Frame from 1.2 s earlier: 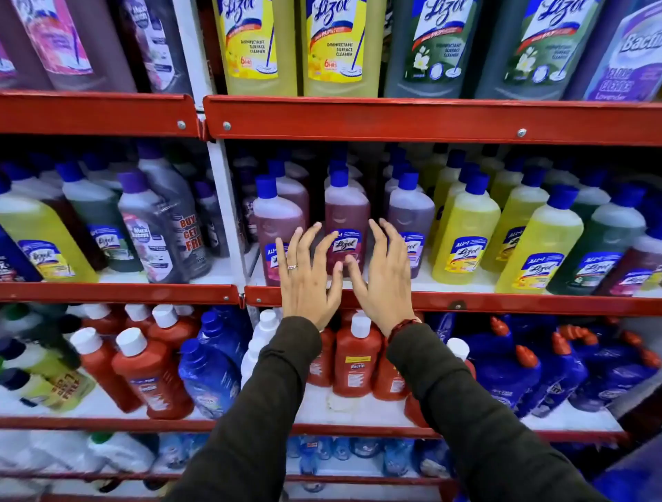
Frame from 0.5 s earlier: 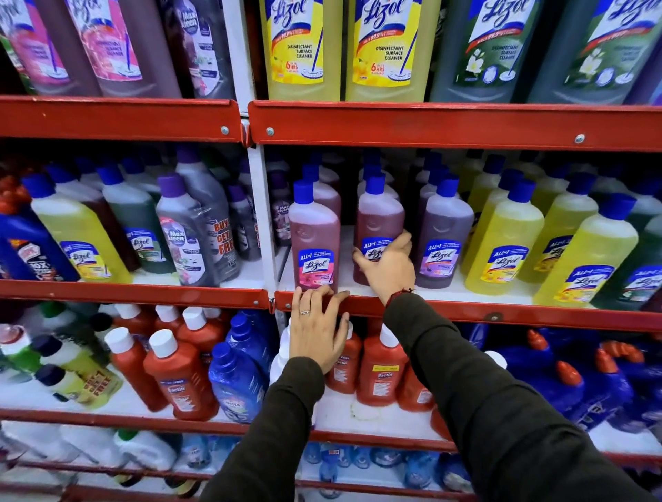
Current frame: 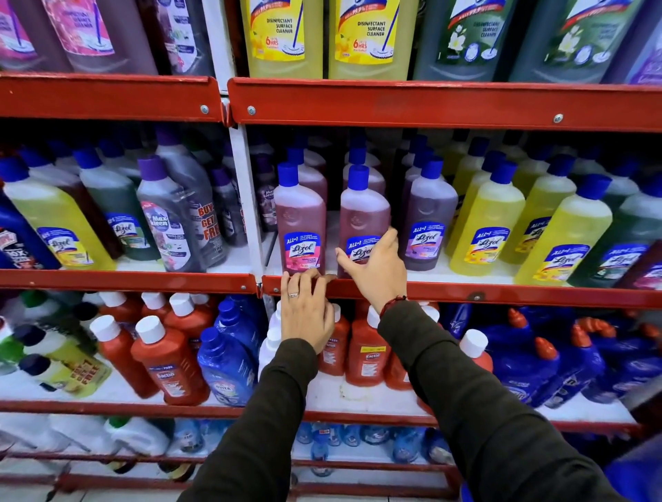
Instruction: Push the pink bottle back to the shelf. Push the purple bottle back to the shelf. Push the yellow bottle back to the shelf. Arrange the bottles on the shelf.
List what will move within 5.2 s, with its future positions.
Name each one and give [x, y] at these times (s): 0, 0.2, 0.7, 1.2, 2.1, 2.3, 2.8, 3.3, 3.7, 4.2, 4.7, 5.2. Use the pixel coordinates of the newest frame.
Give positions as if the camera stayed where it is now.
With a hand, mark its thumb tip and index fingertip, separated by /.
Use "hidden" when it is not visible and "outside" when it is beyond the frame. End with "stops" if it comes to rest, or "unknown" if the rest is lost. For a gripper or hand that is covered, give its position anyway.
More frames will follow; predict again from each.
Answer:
purple Lizol bottle with blue cap: [427, 217] [427, 217] [428, 216] [429, 220] [434, 228] [434, 228] [434, 228] [434, 228] [434, 228] [434, 228] [438, 226] [440, 225]
yellow Lizol bottle with blue cap: [488, 220] [488, 220] [488, 220] [488, 220] [489, 219] [487, 218] [494, 227] [497, 228] stops
left hand: [326, 300]/[323, 285] [325, 301]/[323, 284] [370, 312]/[369, 280] [387, 315]/[386, 285] [391, 310]/[383, 286] [389, 311]/[381, 287] [389, 307]/[380, 286] [479, 283]/[478, 253] [513, 252]/[476, 232] [478, 259]/[463, 239] [436, 240]/[411, 220] [440, 243]/[414, 222]
right hand: [338, 249]/[381, 233] [342, 247]/[383, 230] [399, 228]/[452, 216] [403, 234]/[446, 225] [459, 238]/[517, 226] [456, 239]/[511, 228] [465, 248]/[519, 236] [520, 236]/[519, 235] [533, 247]/[521, 237] [531, 254]/[533, 240] [463, 241]/[466, 222] [461, 246]/[464, 227]

